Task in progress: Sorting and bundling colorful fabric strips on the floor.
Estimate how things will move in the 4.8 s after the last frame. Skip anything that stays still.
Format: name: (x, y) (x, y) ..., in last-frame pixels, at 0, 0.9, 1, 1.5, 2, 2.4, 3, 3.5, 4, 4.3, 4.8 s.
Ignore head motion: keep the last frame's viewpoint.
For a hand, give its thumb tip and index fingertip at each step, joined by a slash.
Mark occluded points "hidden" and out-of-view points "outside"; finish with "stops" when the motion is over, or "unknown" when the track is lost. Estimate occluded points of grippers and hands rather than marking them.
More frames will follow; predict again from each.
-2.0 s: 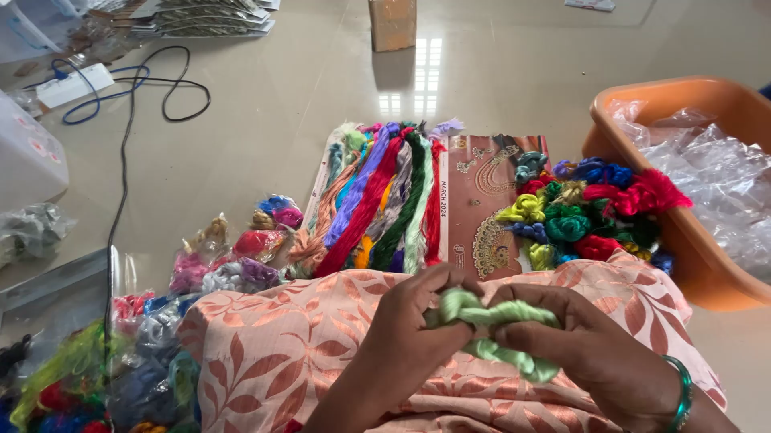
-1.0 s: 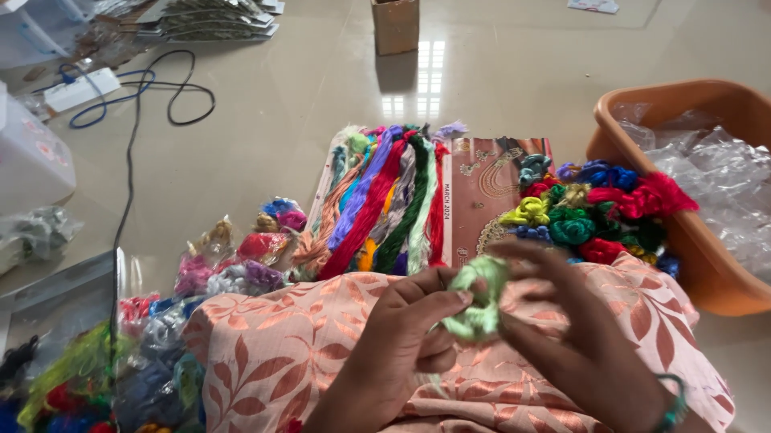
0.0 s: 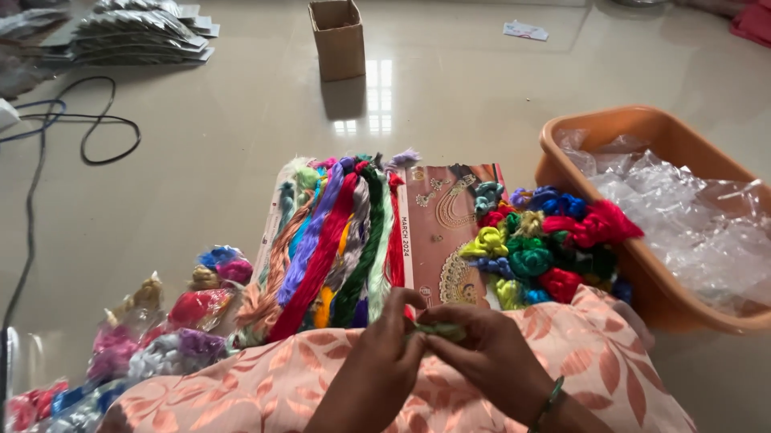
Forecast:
light green thread bundle: (442, 330) (519, 205) (525, 210) stops
long dark green thread skein: (372, 247) (372, 247) (372, 247) (372, 247) (383, 246) (390, 256) (391, 246) (400, 248) (409, 290) (416, 277) (424, 215)
left hand: (422, 334)/(417, 308) (373, 304)/(373, 299) (377, 306)/(375, 301) (382, 310)/(383, 301) (385, 325)/(386, 316) (387, 320)/(387, 314) (383, 324)/(380, 319) (409, 283)/(391, 259) (399, 302)/(402, 289) (398, 295)/(399, 271) (366, 315)/(368, 307)
right hand: (430, 341)/(421, 323) (516, 218)/(510, 210) (505, 202)/(501, 191) (380, 196)/(376, 189) (409, 183)/(402, 172) (450, 200)/(456, 194) (447, 185)/(441, 182) (390, 225)/(365, 225) (426, 293)/(422, 251) (446, 285)/(429, 258) (517, 130)/(491, 135)

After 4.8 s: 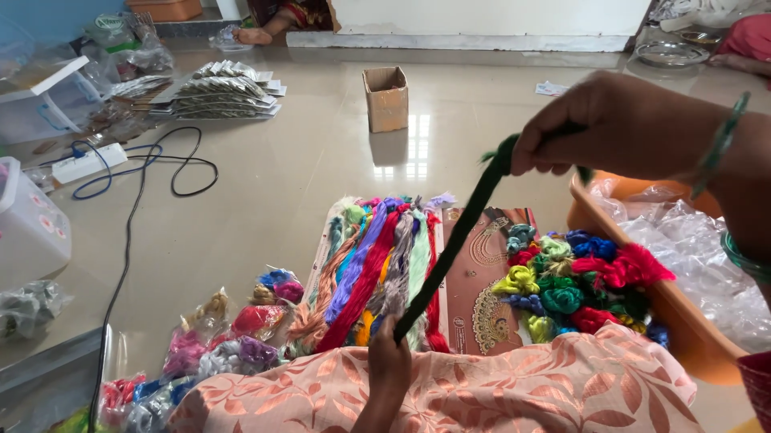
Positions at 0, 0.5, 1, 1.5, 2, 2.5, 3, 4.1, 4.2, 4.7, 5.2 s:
long dark green thread skein: (455, 241) (476, 194) (491, 266) (437, 295) (451, 280) (438, 287) (433, 245) (479, 208) (472, 227) (487, 279) (477, 240)
left hand: (399, 331)/(401, 324) (405, 352)/(409, 351) (395, 347)/(398, 340) (385, 338)/(388, 329) (385, 338)/(388, 329) (353, 276)/(357, 266) (416, 280)/(412, 277) (430, 301)/(427, 297) (427, 322)/(427, 320) (496, 220)/(473, 179) (417, 344)/(417, 337)
right hand: (536, 164)/(515, 168) (541, 81)/(521, 88) (523, 186)/(518, 198) (508, 210)/(501, 232) (487, 202)/(473, 226) (511, 178)/(491, 201) (518, 138)/(497, 165) (507, 46)/(503, 66) (509, 53)/(502, 68) (469, 164)/(475, 179) (512, 110)/(510, 124)

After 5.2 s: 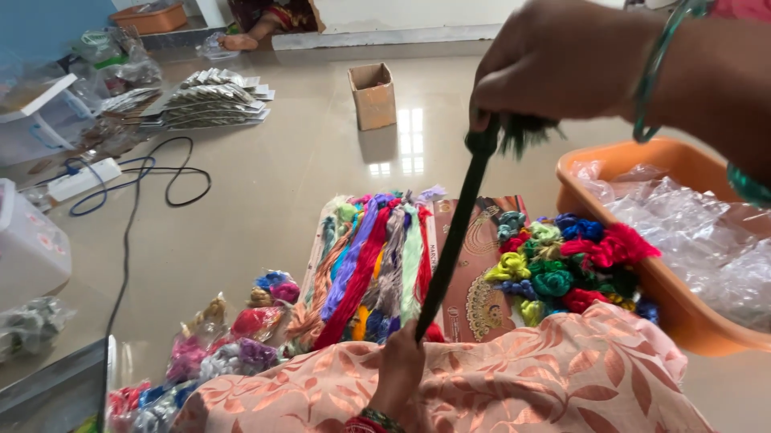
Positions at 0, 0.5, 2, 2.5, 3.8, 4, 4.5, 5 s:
long dark green thread skein: (458, 229) (485, 257) (458, 239) (468, 257) (448, 239) (432, 254) (446, 307) (412, 315)
left hand: (416, 337)/(416, 330) (388, 275)/(379, 240) (449, 268)/(446, 263) (444, 318)/(425, 255) (460, 254)/(456, 286) (400, 276)/(399, 302) (428, 280)/(451, 311) (397, 271)/(438, 298)
right hand: (480, 99)/(481, 112) (476, 153)/(479, 173) (472, 104)/(477, 125) (477, 126)/(477, 150) (487, 158)/(469, 179) (540, 200)/(528, 208) (522, 278)/(482, 263) (449, 282)/(437, 303)

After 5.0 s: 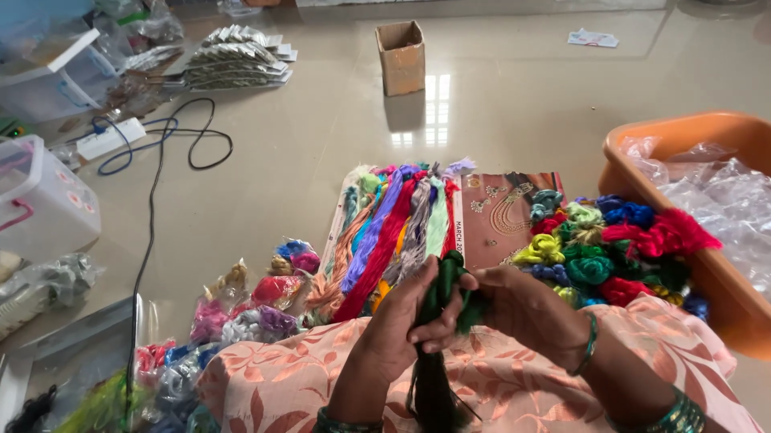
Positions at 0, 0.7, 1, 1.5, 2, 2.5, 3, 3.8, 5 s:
long dark green thread skein: (441, 307) (420, 283) (428, 285) (438, 269) (441, 274) (438, 281) (435, 290) (425, 295) (431, 273)
left hand: (426, 258)/(471, 289) (428, 283)/(431, 285) (436, 287)/(438, 284) (433, 271)/(426, 241) (433, 271)/(438, 263) (436, 273)/(432, 273) (430, 272)/(434, 278) (423, 271)/(431, 265) (438, 283)/(421, 267)
right hand: (484, 272)/(469, 295) (440, 287)/(437, 296) (449, 286)/(442, 293) (457, 276)/(450, 277) (451, 271)/(457, 267) (463, 274)/(451, 275) (451, 287)/(440, 285) (447, 286)/(444, 264) (471, 257)/(458, 241)

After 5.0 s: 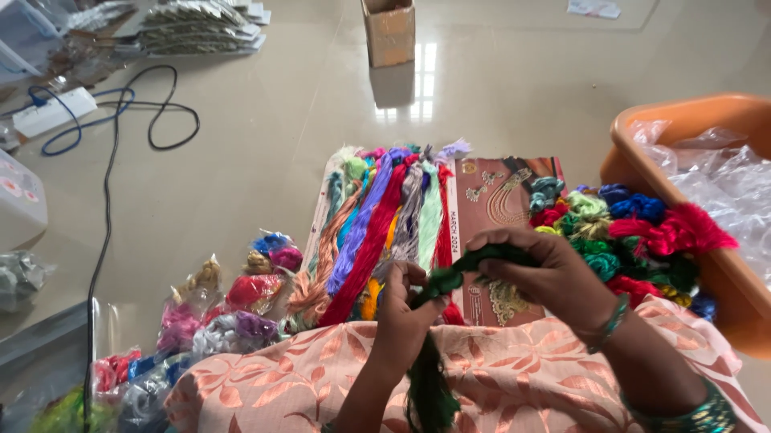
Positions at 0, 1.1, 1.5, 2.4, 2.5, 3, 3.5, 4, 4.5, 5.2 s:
long dark green thread skein: (438, 285) (523, 356) (483, 274) (540, 278) (534, 283) (519, 257) (555, 276) (552, 273) (560, 285) (519, 255)
left hand: (446, 295)/(426, 277) (535, 378)/(535, 334) (435, 313)/(431, 291) (453, 301)/(443, 229) (488, 314)/(473, 221) (469, 313)/(461, 298) (530, 312)/(503, 236) (461, 329)/(464, 320) (527, 296)/(517, 257) (463, 333)/(467, 344)
right hand: (487, 269)/(472, 249) (534, 405)/(481, 303) (523, 300)/(492, 272) (552, 269)/(521, 242) (549, 291)/(510, 267) (566, 264)/(530, 245) (560, 269)/(525, 255) (575, 254)/(536, 230) (569, 272)/(532, 254) (587, 264)/(543, 241)

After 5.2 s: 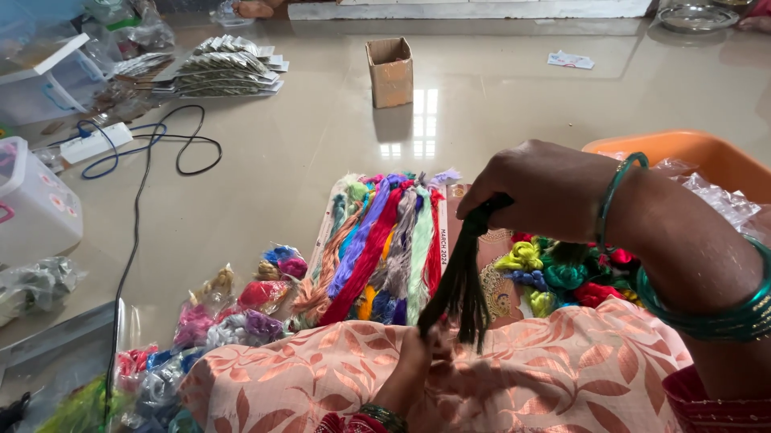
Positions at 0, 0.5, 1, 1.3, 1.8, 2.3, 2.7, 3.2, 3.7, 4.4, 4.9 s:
long dark green thread skein: (467, 247) (458, 258) (463, 261) (459, 262) (462, 265) (459, 260) (459, 267) (463, 265) (475, 268) (472, 286) (471, 270)
left hand: (433, 326)/(437, 337) (471, 266)/(470, 226) (430, 359)/(430, 337) (490, 276)/(482, 233) (432, 349)/(427, 329) (460, 275)/(452, 274) (433, 364)/(423, 334) (463, 281)/(465, 271) (459, 327)/(439, 258) (388, 316)/(391, 335) (402, 311)/(411, 302)
right hand: (481, 229)/(456, 217) (461, 246)/(433, 242) (474, 251)/(453, 243) (468, 256)/(441, 253) (474, 252)/(460, 248) (472, 256)/(457, 258) (473, 253)/(464, 253) (478, 254)/(467, 257) (485, 250)/(472, 251) (529, 282)/(507, 261) (522, 260)/(507, 239)

